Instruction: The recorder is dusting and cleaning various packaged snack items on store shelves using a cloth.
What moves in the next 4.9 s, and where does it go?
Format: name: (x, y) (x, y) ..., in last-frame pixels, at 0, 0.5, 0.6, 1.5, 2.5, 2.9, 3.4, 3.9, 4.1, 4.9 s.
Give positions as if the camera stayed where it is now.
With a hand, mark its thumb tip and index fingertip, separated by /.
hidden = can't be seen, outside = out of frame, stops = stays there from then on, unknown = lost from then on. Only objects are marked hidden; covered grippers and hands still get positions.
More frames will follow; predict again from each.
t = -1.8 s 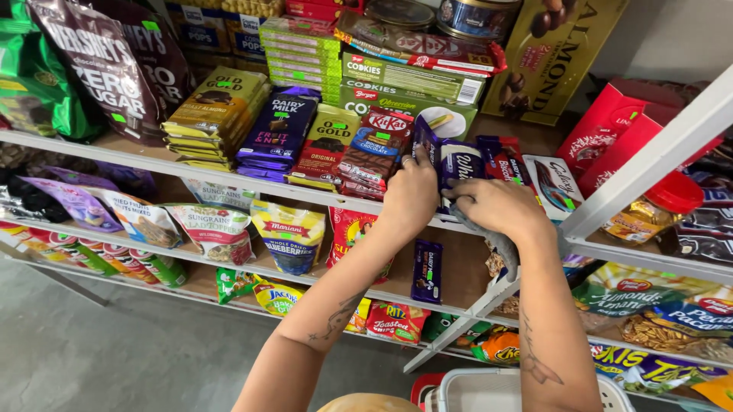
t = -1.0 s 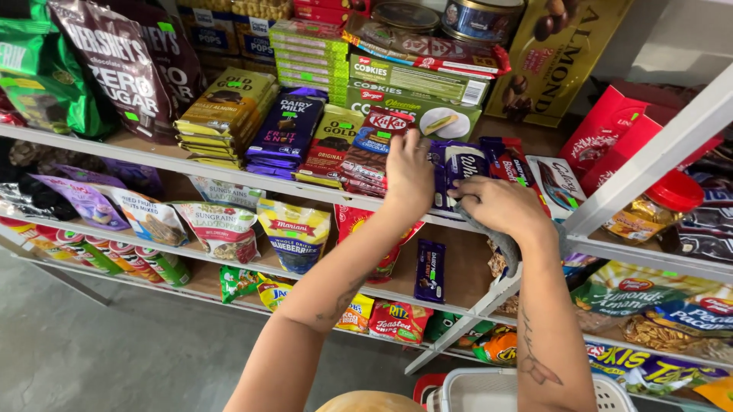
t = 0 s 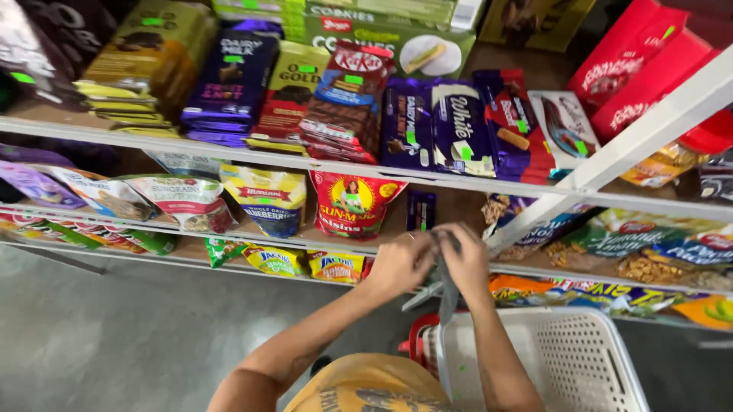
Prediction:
grey cleaning cloth: (447, 280) (434, 264) (432, 259) (504, 269) (657, 335) (689, 325) (699, 348) (674, 341) outside (658, 288)
purple Dairy Milk Wholenut bar: (421, 211) (422, 222) (421, 217) (469, 339) (598, 329) (668, 332) (715, 331) (690, 306) (698, 343) (656, 273)
left hand: (434, 255)/(431, 246) (427, 219)/(415, 219) (424, 217)/(415, 212) (488, 281)/(497, 307) (629, 333)/(622, 319) (696, 284)/(682, 277) (731, 297)/outside (703, 270)/outside (724, 290)/outside (622, 268)/(646, 285)
right hand: (441, 236)/(432, 230) (425, 225)/(430, 230) (426, 224)/(427, 230) (489, 278)/(513, 251) (650, 312)/(660, 303) (692, 345)/(672, 331) (698, 369)/(716, 340) (672, 361)/(692, 323) (720, 328)/(732, 312) (623, 309)/(637, 279)

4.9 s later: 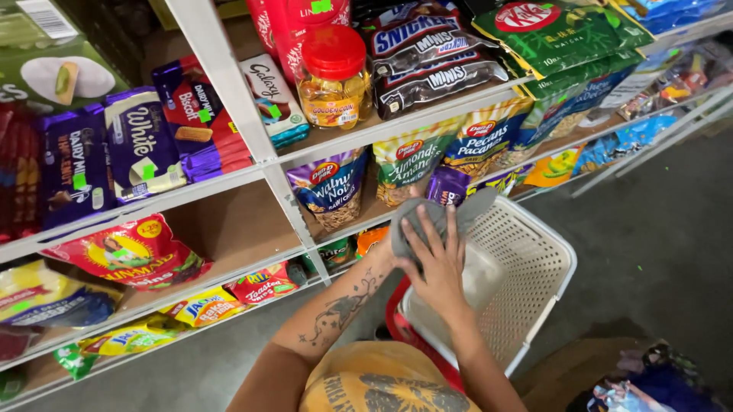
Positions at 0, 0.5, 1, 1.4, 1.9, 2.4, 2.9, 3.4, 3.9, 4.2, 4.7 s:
grey cleaning cloth: (421, 221) (431, 203) (421, 261) (447, 188) (469, 209) (454, 184) (457, 218) (467, 254) (488, 205) (488, 208) (475, 227)
purple Dairy Milk Wholenut bar: (442, 200) (433, 194) (429, 198) (436, 228) (449, 208) (438, 250) (439, 215) (456, 202) (458, 213) (456, 215) (449, 187)
left hand: (418, 207)/(442, 212) (413, 180)/(434, 194) (428, 179)/(431, 175) (460, 208)/(451, 215) (443, 175)/(428, 159) (446, 200)/(459, 190) (428, 183)/(448, 181) (458, 180)/(423, 164) (470, 198)/(464, 186) (469, 198)/(466, 190) (432, 164)/(437, 164)
right hand: (404, 253)/(404, 221) (407, 229)/(413, 209) (434, 224)/(455, 206) (452, 184)/(457, 172) (470, 218)/(470, 200) (447, 206)/(449, 184) (464, 233)/(469, 208) (455, 217)/(469, 187) (488, 177)/(495, 171) (485, 170)/(491, 168) (462, 225)/(475, 197)

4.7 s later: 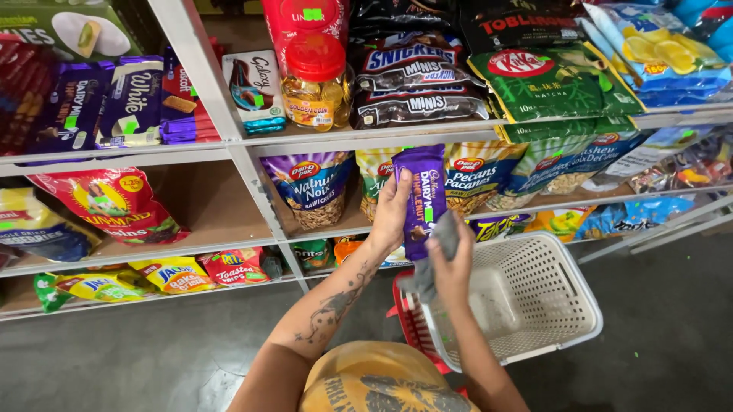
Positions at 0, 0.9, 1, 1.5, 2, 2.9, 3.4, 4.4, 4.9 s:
grey cleaning cloth: (439, 246) (442, 204) (434, 209) (453, 220) (425, 209) (432, 212) (439, 213) (458, 204) (478, 181)
purple Dairy Milk Wholenut bar: (421, 201) (422, 242) (419, 241) (414, 220) (392, 230) (399, 201) (397, 227) (437, 216) (427, 226)
left hand: (408, 175)/(416, 177) (427, 212)/(441, 215) (431, 204)/(438, 196) (421, 207)/(417, 197) (408, 229)/(415, 199) (398, 199)/(400, 179) (417, 222)/(421, 206) (441, 183)/(454, 182) (439, 183)/(457, 194)
right hand: (427, 242)/(445, 217) (452, 194)/(461, 167) (438, 203)/(449, 181) (461, 214)/(481, 198) (438, 184)/(448, 178) (434, 207)/(443, 196) (432, 202)/(447, 179) (469, 215)/(457, 206) (458, 206)/(465, 204)

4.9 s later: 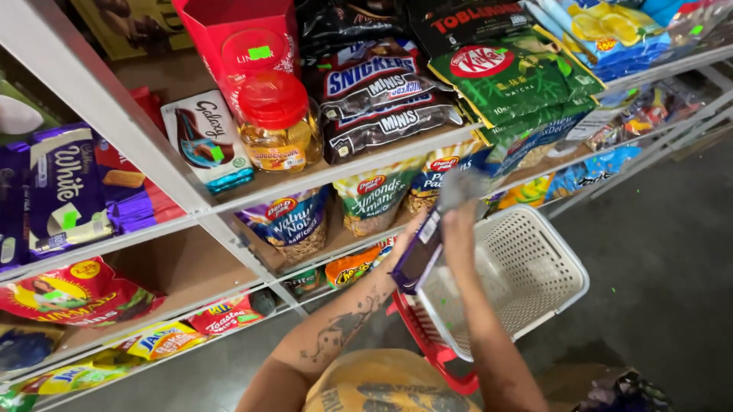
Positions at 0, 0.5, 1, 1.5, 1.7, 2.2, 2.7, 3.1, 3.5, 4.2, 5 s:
grey cleaning cloth: (458, 192) (456, 237) (454, 191) (430, 251) (459, 192) (436, 237) (408, 243) (445, 279) (419, 228) (268, 279) (72, 212)
purple Dairy Milk Wholenut bar: (419, 250) (426, 232) (424, 245) (426, 220) (431, 234) (421, 239) (416, 214) (420, 220) (402, 253) (148, 292) outside
left hand: (423, 205)/(442, 211) (420, 217)/(416, 197) (438, 230)/(438, 205) (414, 194)/(423, 193) (425, 208)/(428, 208) (424, 221)/(429, 193) (421, 212)/(422, 194) (425, 219)/(418, 212) (399, 230)/(403, 225) (171, 307)/(72, 249) (6, 244)/(19, 245)
right hand: (444, 222)/(450, 217) (444, 239)/(459, 222) (441, 210)/(445, 207) (409, 267)/(411, 248) (442, 219)/(457, 190) (419, 262)/(441, 238) (399, 270)/(421, 231) (450, 248)/(478, 237) (424, 250)/(425, 224) (276, 299)/(239, 306) (77, 241)/(64, 216)

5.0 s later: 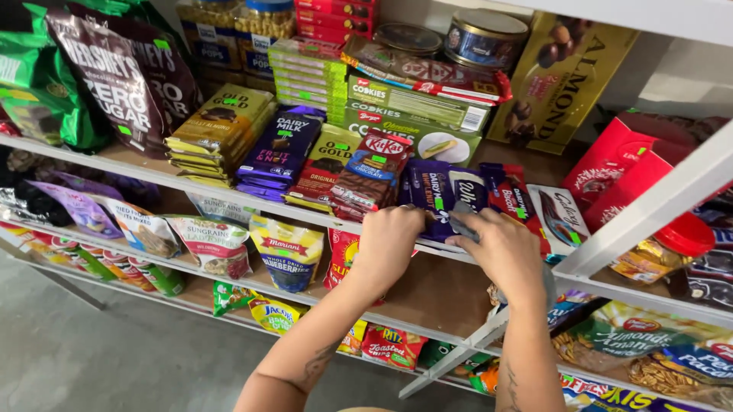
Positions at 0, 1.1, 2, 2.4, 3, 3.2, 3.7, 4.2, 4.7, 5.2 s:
grey cleaning cloth: (464, 223) (441, 216) (410, 249) (396, 246) (404, 246) (401, 243) (436, 359) (435, 331) (432, 358) (466, 264)
purple Dairy Milk Wholenut bar: (433, 197) (424, 192) (394, 178) stops
stack of KitKat Double Chocolate bars: (373, 172) (373, 172) (381, 170) (380, 169) (387, 169) (388, 165) (479, 262) (430, 285) (410, 290) (410, 290)
left hand: (413, 221)/(420, 225) (437, 234)/(420, 218) (373, 184)/(352, 165) (367, 193)/(346, 162) (370, 197)/(352, 159) (368, 199)/(352, 157) (405, 318)/(414, 274) (416, 301)/(427, 286) (413, 348)/(407, 343) (352, 212)/(365, 205)
right hand: (455, 242)/(454, 222) (441, 240)/(445, 241) (391, 202)/(392, 171) (384, 192)/(415, 164) (397, 191)/(417, 175) (392, 194)/(409, 171) (452, 331)/(493, 267) (437, 301)/(443, 298) (411, 324)/(406, 317) (381, 233)/(386, 216)

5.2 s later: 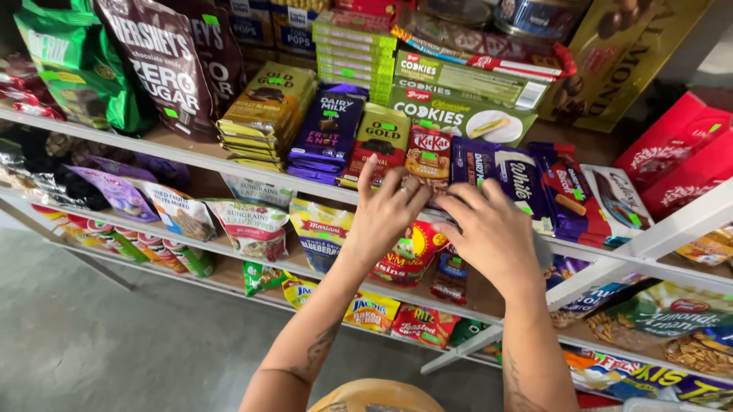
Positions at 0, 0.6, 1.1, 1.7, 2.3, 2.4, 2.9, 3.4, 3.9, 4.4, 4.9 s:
grey cleaning cloth: (538, 250) (538, 232) (478, 222) (502, 313) (515, 360) (508, 343) (464, 243) (432, 188) (477, 196) (443, 197) (420, 166)
stack of orange-red KitKat caramel bars: (427, 160) (428, 152) (442, 145) (481, 322) (496, 300) (496, 291) (488, 284) (468, 271) stops
left hand: (411, 197)/(427, 189) (417, 179)/(431, 174) (442, 259)/(449, 241) (467, 302)/(488, 332) (493, 280)/(483, 287) (492, 279)/(490, 293) (450, 211)/(459, 164) (412, 165)/(404, 113) (435, 195)/(442, 167) (400, 175)/(408, 158) (386, 177)/(392, 147)
right hand: (442, 218)/(447, 201) (446, 196)/(434, 157) (467, 164)/(474, 145) (501, 369)/(515, 334) (489, 315)/(487, 294) (488, 316)/(486, 299) (478, 248)/(497, 210) (430, 158)/(420, 159) (503, 198)/(484, 189) (445, 187)/(451, 162) (414, 170)/(414, 168)

